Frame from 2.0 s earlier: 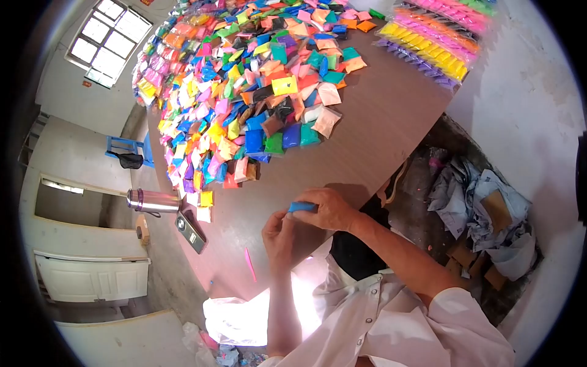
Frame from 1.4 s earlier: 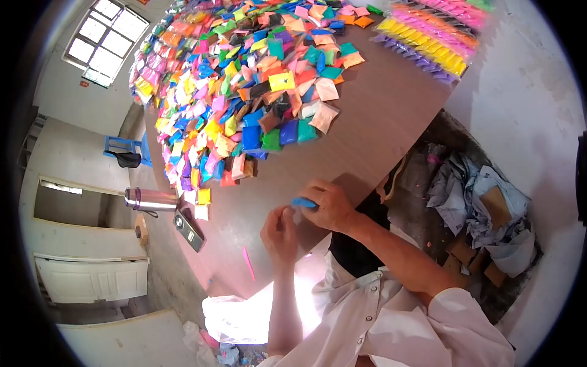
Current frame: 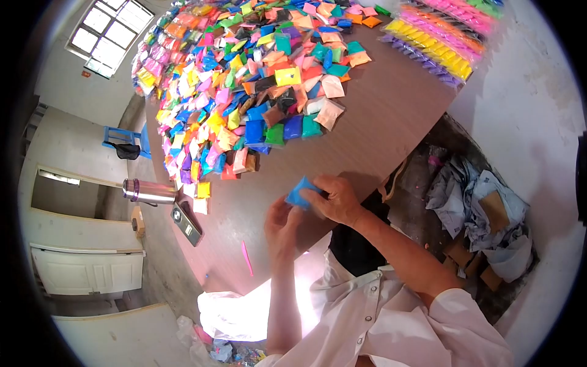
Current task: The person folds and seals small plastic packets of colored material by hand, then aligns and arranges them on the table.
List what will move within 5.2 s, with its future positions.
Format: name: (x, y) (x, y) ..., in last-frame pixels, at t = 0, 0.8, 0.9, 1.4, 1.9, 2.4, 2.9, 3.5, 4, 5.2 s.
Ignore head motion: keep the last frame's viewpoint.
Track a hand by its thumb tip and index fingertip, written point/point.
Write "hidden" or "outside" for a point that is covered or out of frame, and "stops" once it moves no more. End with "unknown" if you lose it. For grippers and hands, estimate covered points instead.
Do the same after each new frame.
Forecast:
blue clay packet: (302, 194) (301, 204) (300, 199) (288, 208) (282, 206) (284, 202) (280, 194) (265, 192) (264, 193) (261, 185)
left hand: (293, 205)/(288, 198) (292, 202)/(296, 200) (290, 199)/(293, 197) (285, 213)/(287, 208) (282, 214)/(283, 204) (285, 213)/(287, 206) (268, 190)/(272, 186) (260, 187)/(260, 185) stops
right hand: (305, 192)/(313, 190) (304, 201)/(303, 191) (303, 200)/(302, 191) (285, 202)/(285, 200) (286, 205)/(285, 199) (286, 202)/(285, 198) (283, 183)/(283, 183) (267, 185)/(265, 179) stops

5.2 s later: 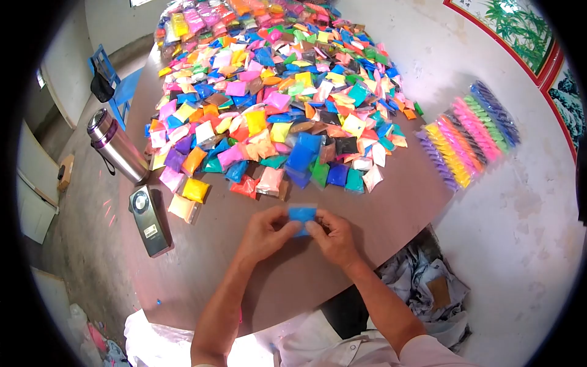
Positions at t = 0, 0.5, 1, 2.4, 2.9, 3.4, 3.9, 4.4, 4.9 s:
blue clay packet: (302, 219) (305, 213) (306, 220) (302, 232) (304, 232) (304, 221) (307, 214) (305, 217) (301, 224)

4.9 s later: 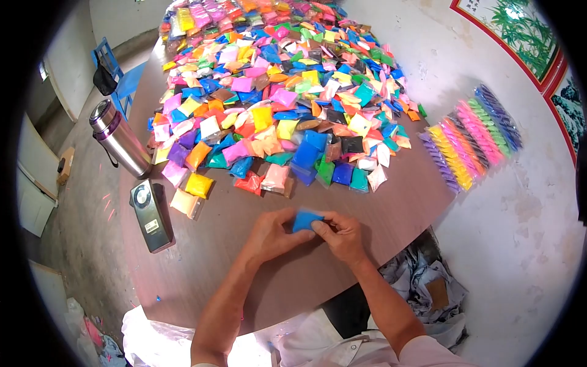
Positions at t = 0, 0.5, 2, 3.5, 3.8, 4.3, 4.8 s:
blue clay packet: (306, 222) (306, 226) (305, 232) (313, 211) (307, 218) (304, 220) (304, 223)
left hand: (309, 231)/(302, 222) (309, 228)/(303, 224) (301, 218)/(302, 216) (304, 226)/(304, 216) (308, 231)/(308, 217) (307, 236)/(304, 221) (306, 229)/(306, 222)

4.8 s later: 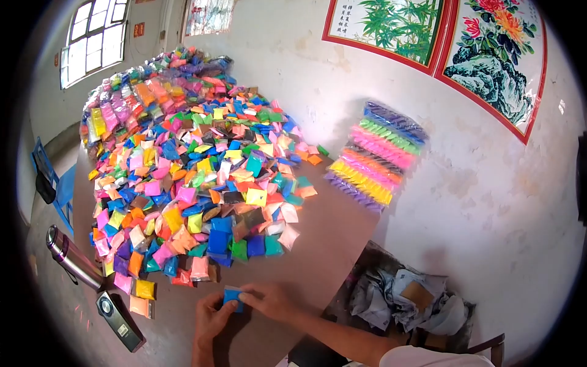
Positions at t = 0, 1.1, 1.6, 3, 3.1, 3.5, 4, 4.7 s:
blue clay packet: (233, 299) (236, 308) (236, 308) (236, 291) (237, 289) (238, 293) (240, 345) (236, 344)
left hand: (236, 303)/(235, 297) (229, 295)/(232, 297) (233, 297)/(234, 297) (237, 301)/(234, 293) (239, 301)/(236, 292) (221, 293)/(219, 290) (228, 342)/(226, 344) (236, 349)/(225, 340)
right hand: (242, 296)/(240, 291) (242, 299)/(241, 295) (242, 300)/(240, 296) (244, 290)/(242, 284) (244, 292)/(241, 283) (246, 294)/(243, 285) (259, 328)/(252, 318) (275, 316)/(271, 313)

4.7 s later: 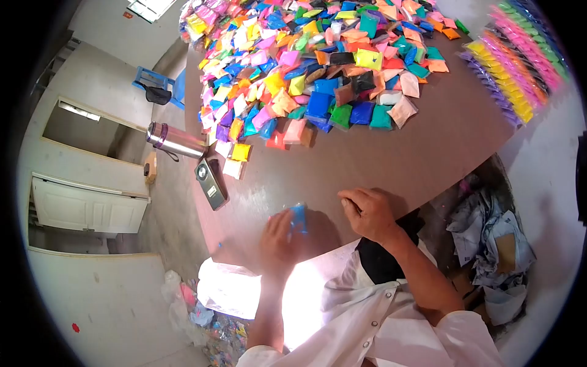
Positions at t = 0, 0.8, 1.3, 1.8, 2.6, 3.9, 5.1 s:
blue clay packet: (298, 218) (271, 214) stops
blue clay packet: (268, 128) (268, 128) (268, 128) (340, 230) (336, 266) stops
left hand: (295, 223)/(288, 211) (273, 186)/(263, 173) (262, 144)/(261, 139) (333, 230)/(336, 226) (328, 268)/(329, 268) (336, 272)/(339, 270) (333, 270)/(334, 267)
right hand: (348, 202)/(345, 196) (349, 203)/(346, 197) (352, 200)/(350, 196) (356, 227)/(351, 219) (341, 268)/(339, 260) (343, 265)/(340, 260) (344, 270)/(342, 264)

